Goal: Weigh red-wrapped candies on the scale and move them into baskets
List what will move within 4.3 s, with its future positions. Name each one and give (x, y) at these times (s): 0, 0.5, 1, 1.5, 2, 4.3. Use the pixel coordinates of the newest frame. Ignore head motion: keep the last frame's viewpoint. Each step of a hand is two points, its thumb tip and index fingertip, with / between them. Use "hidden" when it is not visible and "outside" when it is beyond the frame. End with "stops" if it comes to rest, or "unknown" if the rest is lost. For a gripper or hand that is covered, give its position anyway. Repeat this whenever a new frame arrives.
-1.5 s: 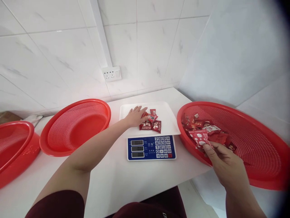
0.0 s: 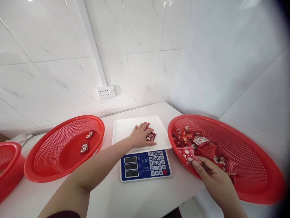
red packet with white dots: (188, 155) (187, 155) (186, 155) (184, 156) (184, 156) (129, 137)
bunch of dark red candies: (149, 134) (146, 130) (137, 126) (137, 136) (150, 129) hidden
left hand: (157, 145)/(154, 131) (150, 132)/(147, 127) (138, 129)/(139, 125) (137, 139)/(137, 134) (151, 132)/(149, 127) (124, 159)/(122, 150)
right hand: (192, 161)/(190, 160) (192, 159)/(190, 160) (191, 160)/(188, 159) (190, 160)/(188, 159) (190, 161)/(188, 160) (192, 134)/(190, 133)

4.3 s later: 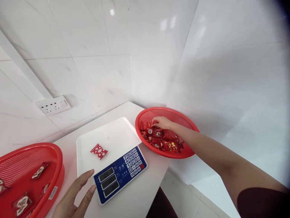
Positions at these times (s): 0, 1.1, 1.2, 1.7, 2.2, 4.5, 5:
large red packet with yellow characters: (171, 146) (171, 146) hidden hidden hidden hidden (148, 217)
small orange-red candy: hidden (115, 152) (114, 150) (108, 147) (112, 140) stops
small dark red candy: hidden (106, 165) (103, 160) (103, 163) (110, 152) (114, 150) (114, 150)
red candy with pale lettering: hidden (98, 173) (90, 174) (89, 176) (102, 178) (104, 146) (104, 146)
left hand: (94, 183)/(92, 172) (105, 169)/(101, 157) (96, 168)/(92, 158) (93, 170)/(90, 161) (101, 180)/(100, 173) outside/(116, 198) (131, 209)/(133, 184)
right hand: (153, 125)/(152, 124) (107, 158)/(102, 159) (106, 153)/(101, 152) (102, 161)/(98, 156) (109, 164)/(107, 164) unknown

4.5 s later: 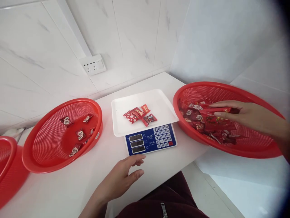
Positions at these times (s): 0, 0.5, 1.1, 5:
large red packet with yellow characters: hidden (184, 189) (160, 123) (145, 109)
large red packet with cartoon figure: hidden (161, 169) (143, 158) (149, 173)
left hand: (142, 171)/(145, 158) (164, 174)/(168, 156) (135, 155)/(138, 150) (153, 177)/(152, 172)

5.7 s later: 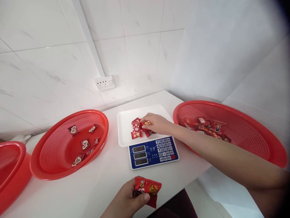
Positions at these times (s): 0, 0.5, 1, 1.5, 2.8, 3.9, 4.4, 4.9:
large red packet with cartoon figure: (148, 191) (149, 191) (152, 192) (161, 192) (154, 196) hidden hidden (157, 197)
red packet with large white label: hidden hidden (198, 134) (198, 133) (145, 128) (197, 135) hidden hidden
left hand: (151, 193)/(152, 189) (152, 194)/(153, 191) (156, 195)/(156, 192) (164, 200)/(164, 197) (155, 206)/(155, 200) unknown
right hand: (142, 126)/(140, 124) (144, 135)/(140, 136) (189, 118)/(185, 117) (200, 132)/(194, 126) (146, 126)/(143, 127) (209, 133)/(200, 132) (204, 127)/(195, 126) (186, 124)/(186, 123)

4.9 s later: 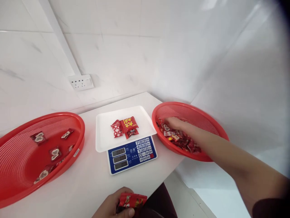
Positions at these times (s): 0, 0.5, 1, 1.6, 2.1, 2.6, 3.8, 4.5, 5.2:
red packet with white dots: (117, 130) (117, 130) (117, 130) (117, 130) (117, 130) (117, 130) (67, 139) (55, 164) (55, 164)
red plastic basket: hidden hidden hidden hidden outside (7, 179) (28, 167) stops
large red packet with yellow characters: (129, 124) (129, 124) (129, 124) (129, 124) (129, 124) (129, 124) (129, 124) (130, 125) (125, 118)
large red packet with cartoon figure: (133, 202) (130, 202) (129, 204) (143, 164) (188, 143) (182, 140) (179, 143) (181, 143) (181, 146)
small dark red candy: (131, 133) (131, 133) (131, 133) (131, 133) (131, 133) (131, 133) (131, 133) (134, 127) (131, 127)
orange-red candy packet: hidden (173, 125) (168, 141) hidden hidden hidden hidden hidden hidden
left hand: (136, 210)/(136, 207) (133, 215)/(140, 207) (131, 214)/(135, 208) (146, 171)/(137, 156) (128, 137)/(126, 124) (77, 151)/(68, 137) (81, 126)/(78, 119) (132, 131)/(135, 123) (136, 131)/(130, 119)
right hand: (164, 124)/(163, 123) (177, 127)/(173, 121) (172, 144)/(171, 136) (144, 170)/(137, 165) (183, 141)/(180, 134) (178, 140)/(176, 135) (175, 141)/(173, 136) stops

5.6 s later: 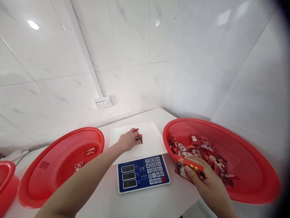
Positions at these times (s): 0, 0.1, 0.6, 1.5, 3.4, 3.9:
large red packet with yellow characters: (135, 132) (124, 129) (109, 138) (79, 154) stops
large red packet with cartoon figure: (189, 168) (189, 168) (152, 153) (133, 144) stops
small dark red candy: (139, 139) (128, 136) (116, 144) (93, 158) stops
red candy with white print: hidden hidden hidden hidden (178, 137) (197, 137)
left hand: (139, 141)/(138, 138) (129, 139)/(128, 137) (92, 156)/(91, 143) (128, 190)/(132, 173) unknown
right hand: (187, 165)/(183, 159) (186, 165)/(183, 159) (153, 151)/(154, 144) (174, 142)/(167, 133) (176, 140)/(177, 137) (195, 139)/(195, 131)

